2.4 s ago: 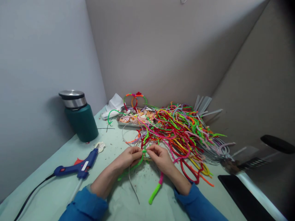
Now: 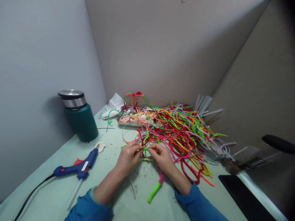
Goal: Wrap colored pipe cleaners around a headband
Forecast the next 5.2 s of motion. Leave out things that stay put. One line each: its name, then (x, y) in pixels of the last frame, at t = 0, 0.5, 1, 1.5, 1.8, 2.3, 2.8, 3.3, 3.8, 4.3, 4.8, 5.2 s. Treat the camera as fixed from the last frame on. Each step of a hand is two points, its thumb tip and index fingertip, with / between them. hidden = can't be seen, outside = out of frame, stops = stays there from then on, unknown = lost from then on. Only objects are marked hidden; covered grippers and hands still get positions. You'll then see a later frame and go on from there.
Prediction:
green pipe cleaner: (144, 149) (144, 149) (139, 164) (140, 161) (139, 158) (135, 147) (135, 148) (137, 148) (139, 151) (140, 148) (144, 148) (145, 149)
left hand: (142, 150)/(146, 150) (143, 150)/(143, 154) (145, 151)/(141, 158) (141, 154)/(144, 153) (143, 152)/(144, 153) (144, 149)/(143, 157) (146, 153)/(144, 161) (144, 148)/(142, 158) (139, 146)/(139, 147) (129, 138)/(131, 142) (140, 150)/(141, 148) (141, 150)/(143, 149)
right hand: (149, 149)/(148, 151) (149, 149)/(148, 151) (149, 150)/(147, 151) (149, 150)/(147, 151) (149, 150)/(148, 151) (148, 152)/(146, 153) (145, 154)/(143, 154) (159, 141)/(158, 143) (147, 153)/(149, 159) (149, 150)/(152, 155) stops

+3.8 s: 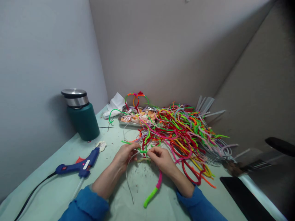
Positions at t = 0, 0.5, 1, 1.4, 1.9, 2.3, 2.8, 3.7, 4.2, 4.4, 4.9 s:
green pipe cleaner: (140, 150) (141, 147) (145, 148) (146, 149) (145, 149) (143, 154) (144, 154) (139, 148) (143, 145) (146, 147) (146, 147)
left hand: (141, 145)/(141, 147) (130, 137)/(132, 141) (141, 149)/(142, 148) (142, 149)/(145, 149) (142, 149)/(143, 152) (146, 150)/(141, 156) (145, 154)/(146, 156) (145, 150)/(141, 158) (141, 150)/(143, 148) stops
right hand: (148, 153)/(150, 159) (150, 150)/(153, 155) (150, 149)/(154, 155) (150, 149)/(154, 155) (151, 149)/(153, 155) (150, 149)/(152, 155) (150, 149)/(154, 155) (149, 152)/(151, 157) (151, 148)/(154, 154) stops

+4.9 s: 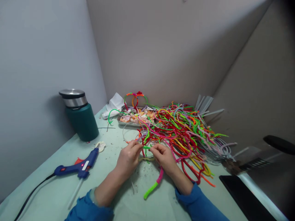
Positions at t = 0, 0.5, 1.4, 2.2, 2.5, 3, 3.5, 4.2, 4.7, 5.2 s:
thin headband with pink and green wrapping: (161, 174) (161, 174) (162, 171) (161, 172) (162, 174) (161, 174) (161, 175) (161, 173) (157, 170) (158, 169)
green pipe cleaner: (146, 147) (147, 148) (149, 148) (144, 154) (144, 154) (145, 155) (143, 147) (143, 145) stops
left hand: (141, 148)/(144, 147) (142, 149)/(145, 147) (143, 148)/(147, 147) (146, 147)/(142, 154) (145, 152)/(145, 156) (141, 151)/(144, 150) (145, 150)/(140, 157) (142, 148)/(141, 148) (139, 146)/(143, 144) (140, 146)/(142, 145)
right hand: (151, 148)/(153, 154) (152, 149)/(153, 153) (155, 150)/(154, 153) (152, 149)/(154, 154) (151, 149)/(154, 155) (150, 148)/(153, 154) (149, 150)/(152, 156) (151, 148)/(153, 153) (155, 143)/(151, 153) (153, 147)/(153, 153)

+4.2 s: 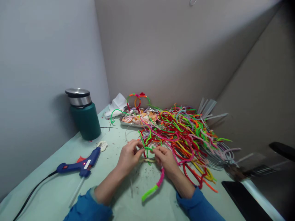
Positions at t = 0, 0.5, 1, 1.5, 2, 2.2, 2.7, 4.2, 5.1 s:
right hand: (153, 149)/(154, 155) (157, 145)/(153, 154) (155, 149)/(155, 155) stops

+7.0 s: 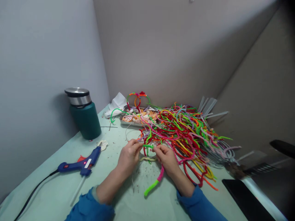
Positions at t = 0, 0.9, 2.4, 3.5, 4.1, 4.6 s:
left hand: (141, 146)/(145, 145) (141, 151)/(146, 148) (142, 144)/(140, 148) (140, 148)/(145, 145) (145, 147)/(143, 151) (141, 150)/(145, 147)

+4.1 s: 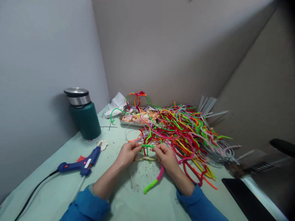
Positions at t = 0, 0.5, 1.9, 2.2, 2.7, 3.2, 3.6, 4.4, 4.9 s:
left hand: (145, 147)/(143, 151) (141, 149)/(144, 146) (141, 146)/(140, 146) (140, 146)/(145, 142) (140, 146)/(143, 146) (145, 147)/(141, 153) (146, 149)/(144, 151) (140, 147)/(143, 145) (143, 147)/(141, 151)

